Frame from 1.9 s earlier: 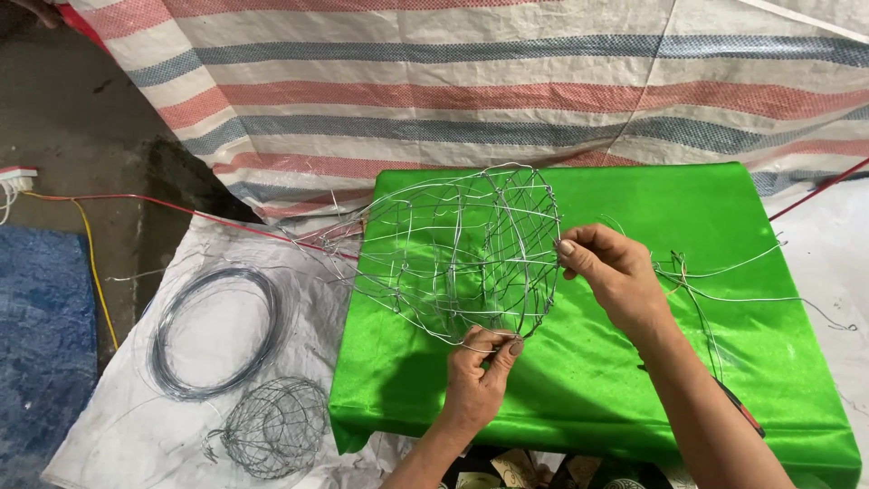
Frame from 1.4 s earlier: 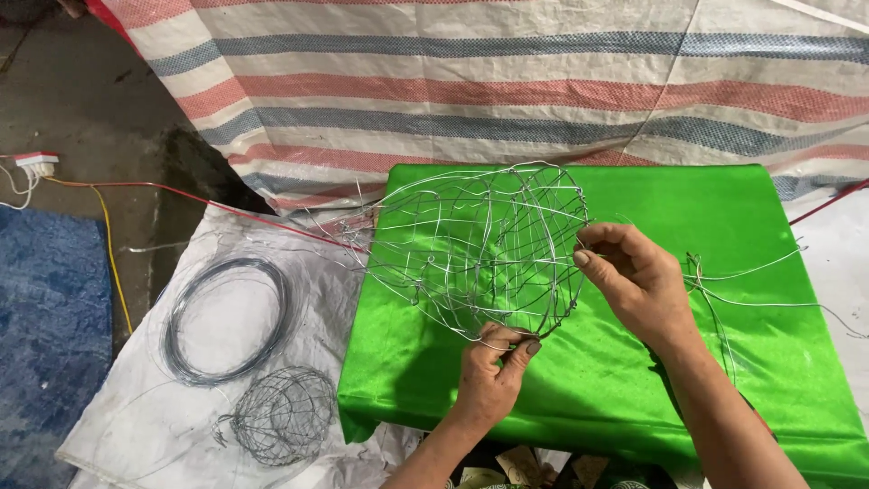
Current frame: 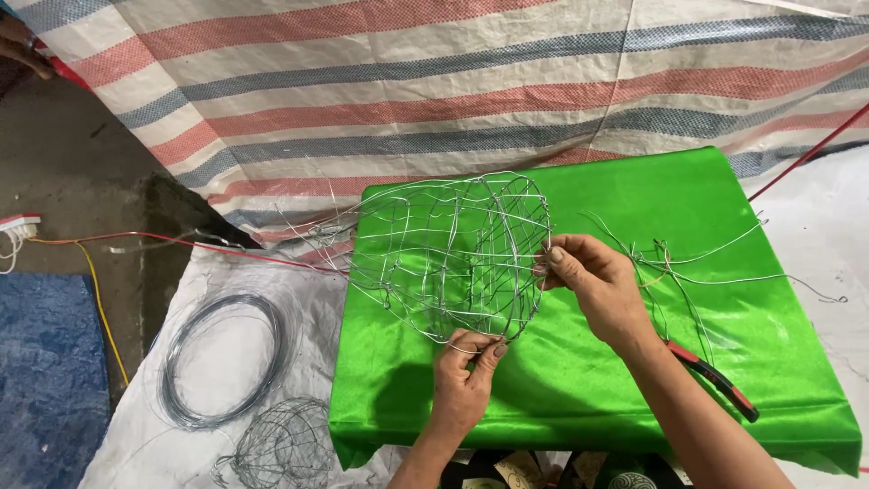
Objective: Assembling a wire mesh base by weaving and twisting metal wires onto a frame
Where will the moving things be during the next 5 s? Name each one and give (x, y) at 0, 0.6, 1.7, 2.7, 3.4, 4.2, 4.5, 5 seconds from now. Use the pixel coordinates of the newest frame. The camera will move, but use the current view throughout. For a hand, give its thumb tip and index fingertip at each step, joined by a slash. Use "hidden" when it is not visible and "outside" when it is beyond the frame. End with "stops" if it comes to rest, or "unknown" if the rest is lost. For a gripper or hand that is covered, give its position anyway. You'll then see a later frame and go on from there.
large wire mesh basket frame: (451, 255) (458, 250) (454, 230) stops
left hand: (501, 349)/(501, 345) (489, 347)/(489, 342) (429, 297)/(429, 297) (412, 274)/(414, 271) (416, 298)/(410, 292) (436, 293)/(437, 285) (436, 288)/(431, 287) (436, 276)/(430, 287)
right hand: (553, 257)/(544, 247) (568, 263)/(566, 259) (471, 278)/(478, 257) (483, 258)/(477, 262) (494, 257)/(484, 246) (494, 263)/(484, 253) stops

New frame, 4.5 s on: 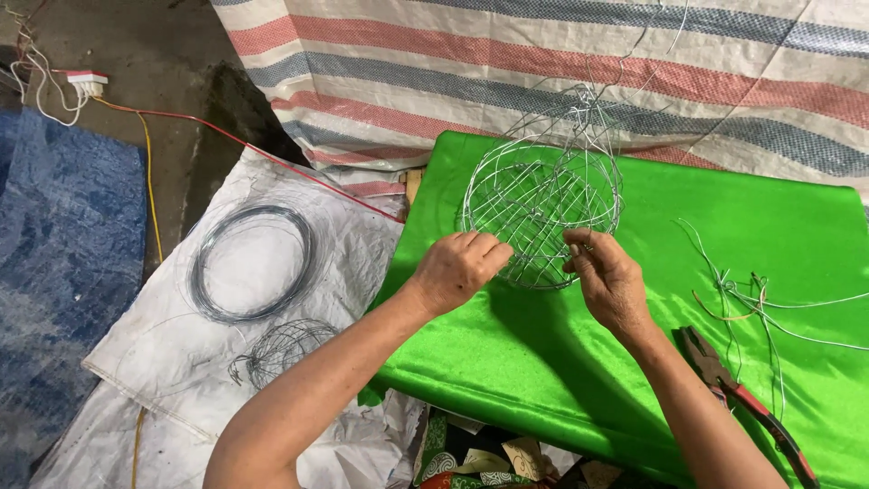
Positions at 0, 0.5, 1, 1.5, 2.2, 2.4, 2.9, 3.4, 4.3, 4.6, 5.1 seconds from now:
left hand: (502, 257)/(498, 255) (507, 245)/(496, 255) (489, 256)/(503, 250) (497, 255)/(508, 241) (496, 259)/(496, 264) (497, 252)/(499, 260) (511, 264)/(514, 258) (527, 220)/(530, 206) (510, 206)/(516, 200) (507, 205)/(512, 190) (502, 202)/(508, 191)

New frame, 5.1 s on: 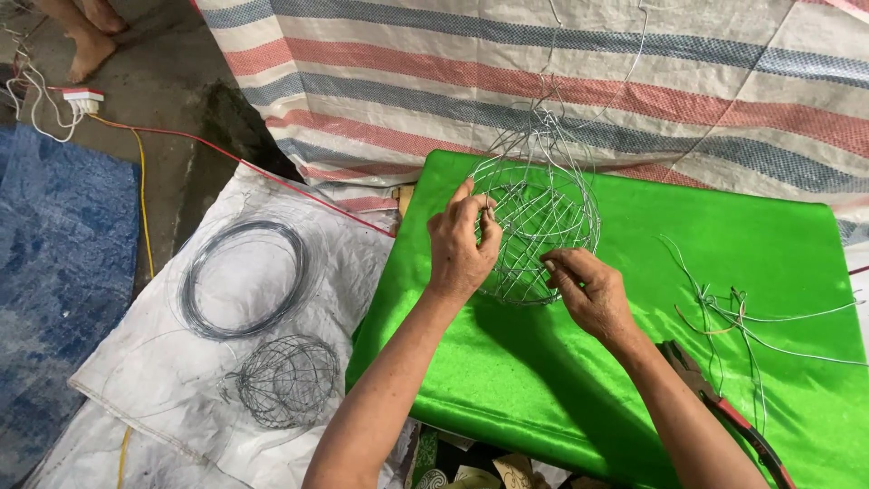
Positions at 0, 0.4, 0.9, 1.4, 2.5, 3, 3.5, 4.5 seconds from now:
left hand: (486, 220)/(492, 210) (505, 222)/(508, 207) (511, 212)/(499, 214) (501, 202)/(494, 206) (502, 185)/(498, 184) (500, 216)/(490, 203) (518, 229)/(520, 214) (496, 222)/(505, 209)
right hand: (549, 264)/(545, 260) (554, 265)/(548, 260) (556, 264)/(549, 260) (553, 263)/(548, 261) (551, 257)/(549, 259) (551, 259)/(549, 262) (554, 247)/(554, 231) (537, 231)/(534, 229)

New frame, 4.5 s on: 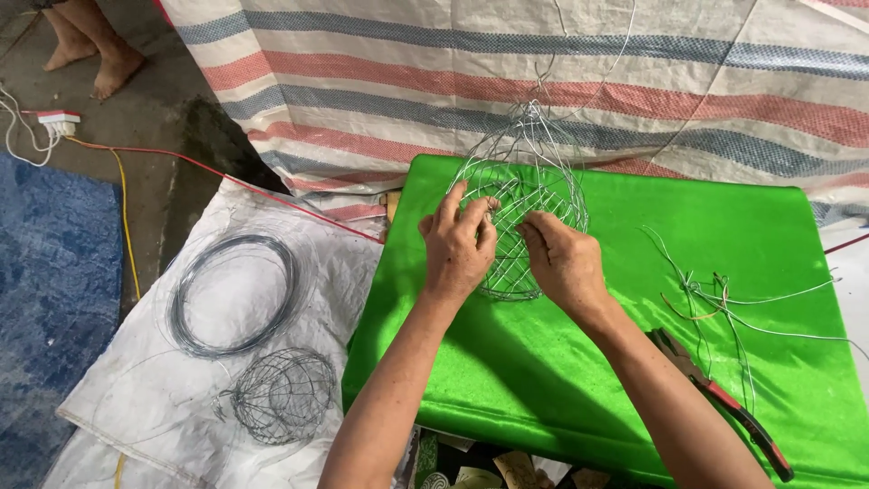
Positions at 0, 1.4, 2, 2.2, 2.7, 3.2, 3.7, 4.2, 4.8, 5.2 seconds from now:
large wire mesh basket frame: (519, 212) (516, 211) (525, 206) (533, 203) (533, 208) (539, 205) (540, 207) (541, 208) (536, 210) (532, 192)
left hand: (483, 221)/(491, 208) (443, 188)/(452, 181) (459, 208)/(456, 207) (472, 204)/(454, 181) (471, 204)/(466, 187) (454, 202)/(455, 198) (462, 195)/(472, 198) (460, 200)/(472, 210) (455, 197)/(466, 203) (460, 217)/(472, 223)
right hand: (524, 226)/(520, 225) (586, 207)/(591, 183) (614, 159)/(586, 145) (633, 159)/(614, 141) (596, 218)/(606, 186) (648, 212)/(644, 208) (572, 276)/(566, 250) (579, 281)/(573, 256) (594, 272)/(600, 241) (611, 196)/(614, 176)

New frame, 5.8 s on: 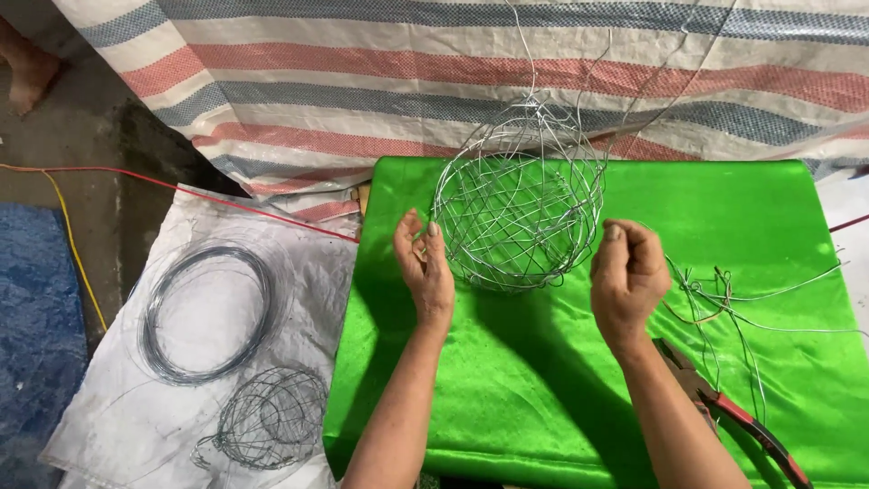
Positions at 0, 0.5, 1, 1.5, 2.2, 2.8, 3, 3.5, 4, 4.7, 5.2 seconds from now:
large wire mesh basket frame: (520, 204) (525, 207) (522, 219) (497, 227) (500, 228) (518, 248) (516, 245) (509, 242) (509, 238) (501, 252) (512, 240)
left hand: (436, 225)/(416, 215) (466, 238)/(455, 240) (476, 278)/(417, 232) (500, 264)/(444, 222) (494, 263)/(443, 225) (486, 188)/(481, 177) (495, 188)/(490, 164) (494, 190)/(491, 165) (491, 198)/(481, 168) (499, 231)/(481, 178) (500, 182)/(491, 157)
right hand: (618, 230)/(612, 222) (559, 257)/(557, 242) (586, 255)/(588, 249) (568, 258)/(568, 249) (524, 238)/(523, 245) (517, 250)/(519, 252) (515, 251)/(520, 251) (516, 253)/(518, 245) (544, 249)/(541, 225) (555, 206)/(560, 152) (531, 197)/(533, 151)

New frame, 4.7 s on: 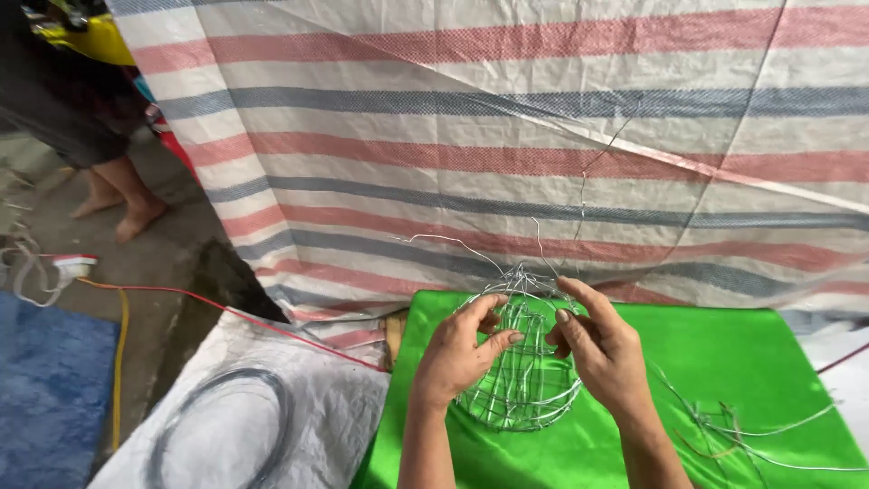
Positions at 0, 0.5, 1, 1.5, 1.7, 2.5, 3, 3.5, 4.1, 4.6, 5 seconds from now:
large wire mesh basket frame: (523, 353) (530, 347) (554, 297) (574, 312) (563, 329) (583, 428) (592, 443) (581, 421) (552, 386) (541, 387) (539, 384)
left hand: (521, 336)/(506, 300) (520, 303)/(512, 287) (531, 319)/(533, 308) (519, 325)/(521, 297) (484, 332)/(491, 317) (501, 357)/(520, 357) (520, 363)/(541, 370) (538, 325)/(539, 318) (485, 329)/(512, 296) (504, 319)/(515, 296) (453, 290)/(509, 295)
right hand: (559, 319)/(560, 284) (543, 315)/(541, 284) (560, 338)/(558, 308) (550, 353)/(545, 322) (511, 379)/(517, 346) (666, 337)/(651, 320) (611, 332)/(597, 322) (618, 310)/(614, 306) (605, 311)/(611, 308) (578, 310)/(584, 309) (562, 307)/(574, 309)

